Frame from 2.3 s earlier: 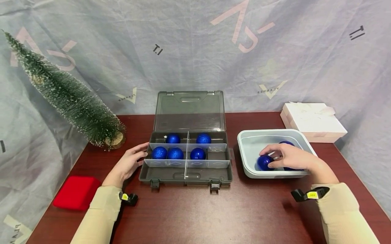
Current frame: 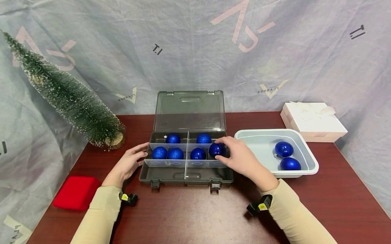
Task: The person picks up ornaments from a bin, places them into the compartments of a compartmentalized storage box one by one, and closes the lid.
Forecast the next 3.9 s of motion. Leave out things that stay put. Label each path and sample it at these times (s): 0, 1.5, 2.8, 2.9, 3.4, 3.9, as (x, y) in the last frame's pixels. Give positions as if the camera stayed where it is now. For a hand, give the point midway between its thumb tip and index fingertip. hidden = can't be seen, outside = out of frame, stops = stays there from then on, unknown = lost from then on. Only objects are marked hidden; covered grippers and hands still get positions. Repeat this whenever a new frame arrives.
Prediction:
blue ball ornament: (283, 149) (283, 149) (271, 138) (268, 137) (250, 133) (225, 137)
right hand: (217, 150) (284, 137) (275, 134) (272, 133) (255, 131) (230, 135)

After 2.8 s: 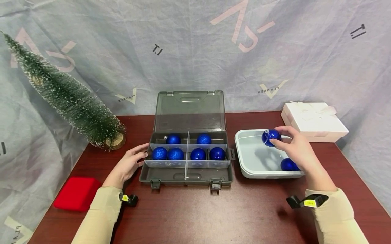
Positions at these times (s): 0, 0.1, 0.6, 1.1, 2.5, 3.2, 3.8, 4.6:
blue ball ornament: (271, 138) (268, 137) (250, 133) (225, 137) (170, 165) (168, 169) stops
right hand: (275, 134) (273, 133) (255, 131) (230, 135) (171, 165) (168, 169) (178, 162) (261, 140)

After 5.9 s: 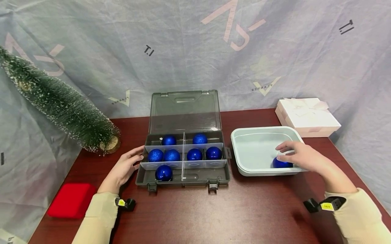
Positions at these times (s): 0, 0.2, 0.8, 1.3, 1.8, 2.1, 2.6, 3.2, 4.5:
blue ball ornament: (282, 162) (279, 163) (271, 154) (257, 141) (234, 146) (220, 154) (204, 167) (202, 172) (203, 172)
right hand: (279, 154) (276, 158) (270, 151) (259, 138) (237, 144) (221, 152) (202, 167) (200, 170) (229, 108)

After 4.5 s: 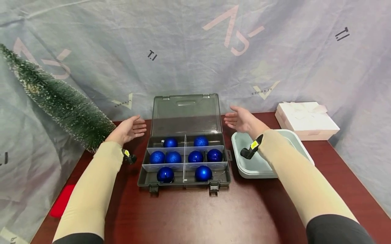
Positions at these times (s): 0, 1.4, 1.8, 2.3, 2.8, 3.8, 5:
left hand: (144, 118) (148, 114) (146, 113) (142, 114) (137, 117) (133, 139) (138, 169)
right hand: (229, 111) (225, 110) (226, 109) (228, 111) (231, 112) (234, 131) (232, 164)

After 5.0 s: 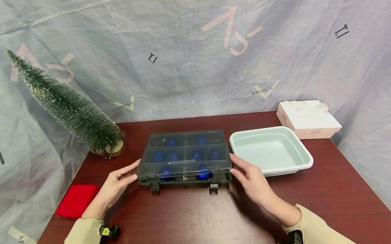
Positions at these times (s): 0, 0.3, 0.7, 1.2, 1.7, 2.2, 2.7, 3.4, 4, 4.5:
left hand: (140, 169) (141, 170) (143, 172) (147, 169) (198, 179) (206, 186) stops
right hand: (232, 163) (232, 165) (232, 169) (232, 170) (231, 171) (231, 171) (229, 179) (218, 187) (216, 181) (214, 175)

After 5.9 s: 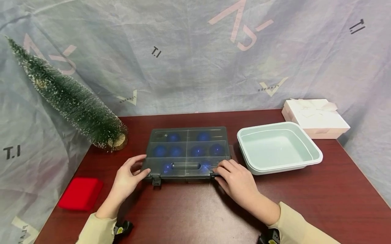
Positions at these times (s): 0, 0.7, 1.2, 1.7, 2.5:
left hand: (151, 163) (152, 176) stops
right hand: (217, 174) (204, 179) (165, 191) (159, 187) (158, 179)

